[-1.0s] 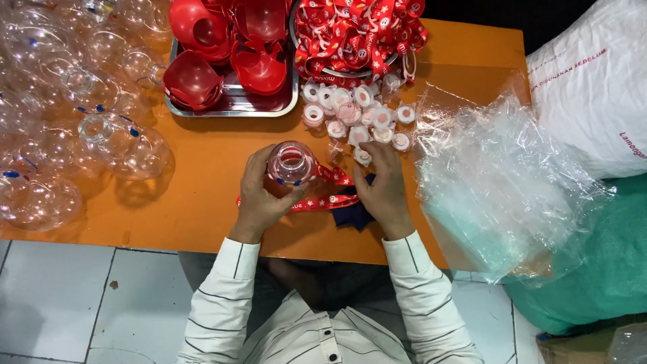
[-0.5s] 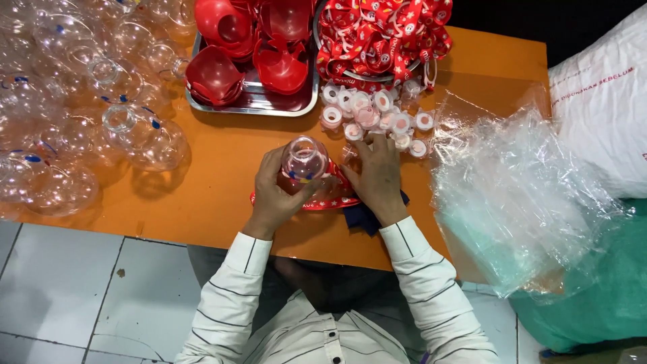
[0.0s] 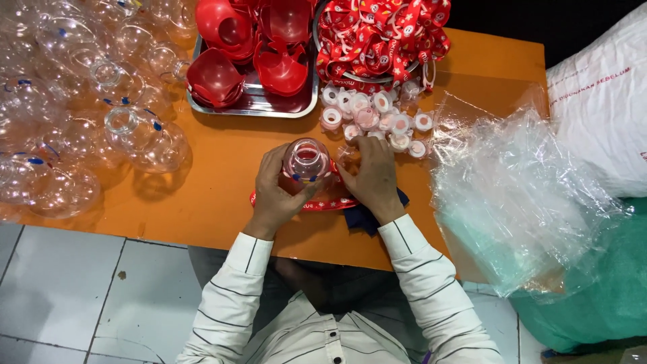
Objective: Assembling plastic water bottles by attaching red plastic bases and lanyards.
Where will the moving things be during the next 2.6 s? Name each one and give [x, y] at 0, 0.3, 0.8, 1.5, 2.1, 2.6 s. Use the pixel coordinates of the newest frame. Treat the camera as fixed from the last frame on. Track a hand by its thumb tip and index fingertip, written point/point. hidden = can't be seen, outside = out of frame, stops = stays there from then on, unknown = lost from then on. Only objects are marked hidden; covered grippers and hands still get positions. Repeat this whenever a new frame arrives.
white and pink bottle cap: hidden hidden [390, 141] [368, 135] [311, 158] [319, 159]
left hand: [325, 181]/[301, 148] [323, 181]/[298, 149] [324, 181]/[298, 150] [329, 185]/[304, 151] [326, 192]/[302, 153] [320, 195]/[300, 152]
right hand: [338, 165]/[351, 145] [334, 156]/[336, 139] [377, 135]/[401, 105] [373, 148]/[374, 122] [315, 170]/[300, 140] [295, 201]/[308, 125]

